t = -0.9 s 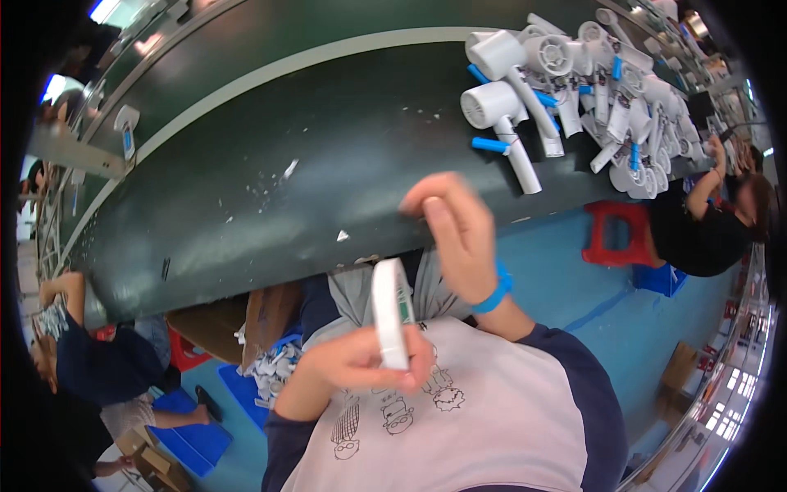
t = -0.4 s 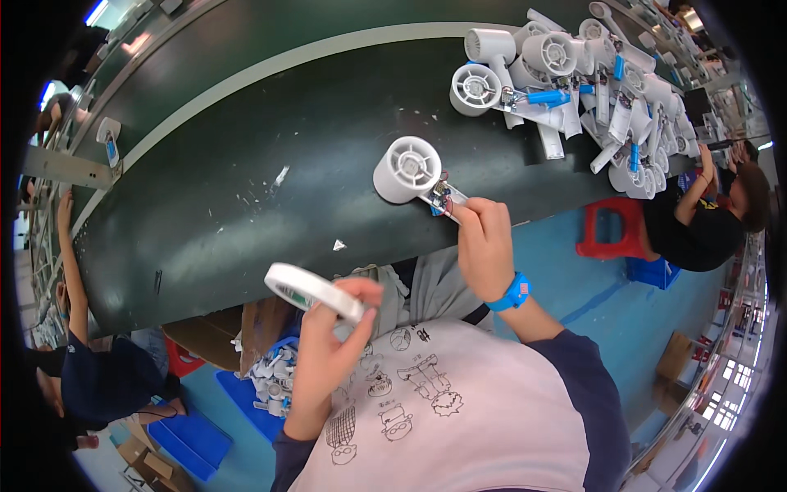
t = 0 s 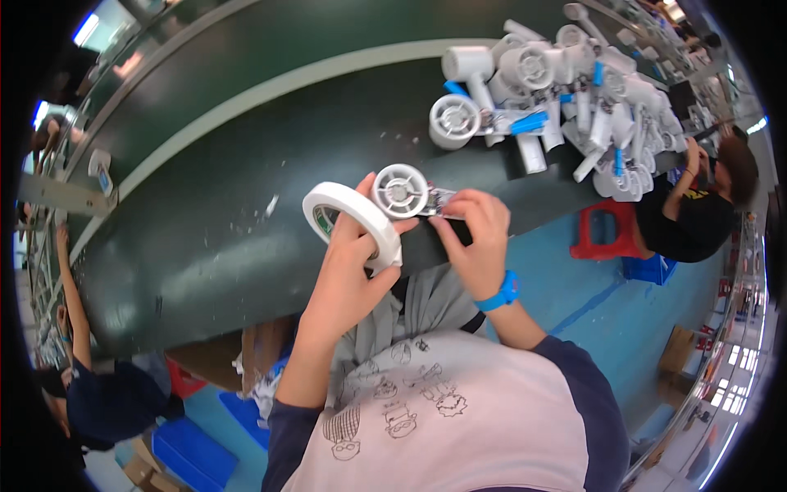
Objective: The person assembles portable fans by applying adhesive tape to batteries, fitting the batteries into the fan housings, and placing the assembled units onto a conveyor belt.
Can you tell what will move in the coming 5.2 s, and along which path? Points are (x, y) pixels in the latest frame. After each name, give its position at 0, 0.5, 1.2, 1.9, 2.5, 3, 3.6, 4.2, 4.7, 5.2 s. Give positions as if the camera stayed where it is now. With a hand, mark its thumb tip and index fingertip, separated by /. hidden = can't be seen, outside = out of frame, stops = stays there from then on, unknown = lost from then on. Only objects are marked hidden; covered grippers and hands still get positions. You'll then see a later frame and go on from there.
white tape roll: (352, 226) (334, 204) (360, 291) (347, 295) (377, 326) (364, 326) (388, 338) (393, 336) (397, 345) (360, 350)
white portable fan housing: (424, 198) (407, 196) (430, 212) (407, 230) (402, 243) (402, 249) (421, 248) (426, 252) (423, 268) (349, 167)
blue cylindrical battery: (429, 239) (445, 247) (420, 277) (388, 296) (405, 297) (406, 317) (435, 308) (430, 293) (433, 308) (355, 197)
left hand: (386, 264)/(407, 226) (352, 252)/(378, 223) (407, 328)/(418, 287) (389, 335)/(399, 301) (419, 370)/(422, 340) (408, 366)/(407, 327) (418, 372)/(423, 324) (424, 370)/(434, 327) (426, 375)/(435, 333) (399, 384)/(405, 349)
right hand: (443, 224)/(448, 212) (446, 207)/(441, 213) (447, 261)/(435, 263) (409, 319)/(391, 270) (421, 324)/(405, 274) (421, 341)/(400, 302) (449, 332)/(457, 272) (453, 311)/(440, 287) (428, 290)/(424, 267) (357, 189)/(356, 185)

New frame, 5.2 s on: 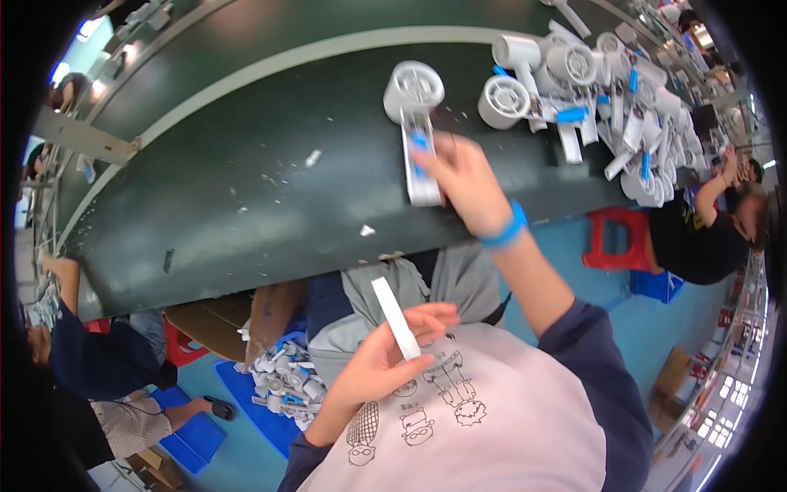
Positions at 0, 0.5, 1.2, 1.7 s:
white tape roll: (396, 319) (346, 298) (439, 311) (371, 305)
white portable fan housing: (417, 123) outside stops
blue cylindrical battery: (419, 154) (328, 3) stops
left hand: (433, 359)/(446, 321) (376, 336)/(385, 294) (450, 383)/(487, 359) (411, 366)/(409, 351)
right hand: (416, 150)/(412, 148) (299, 129)/(282, 142) (437, 196)/(393, 187) (494, 133)/(485, 89)

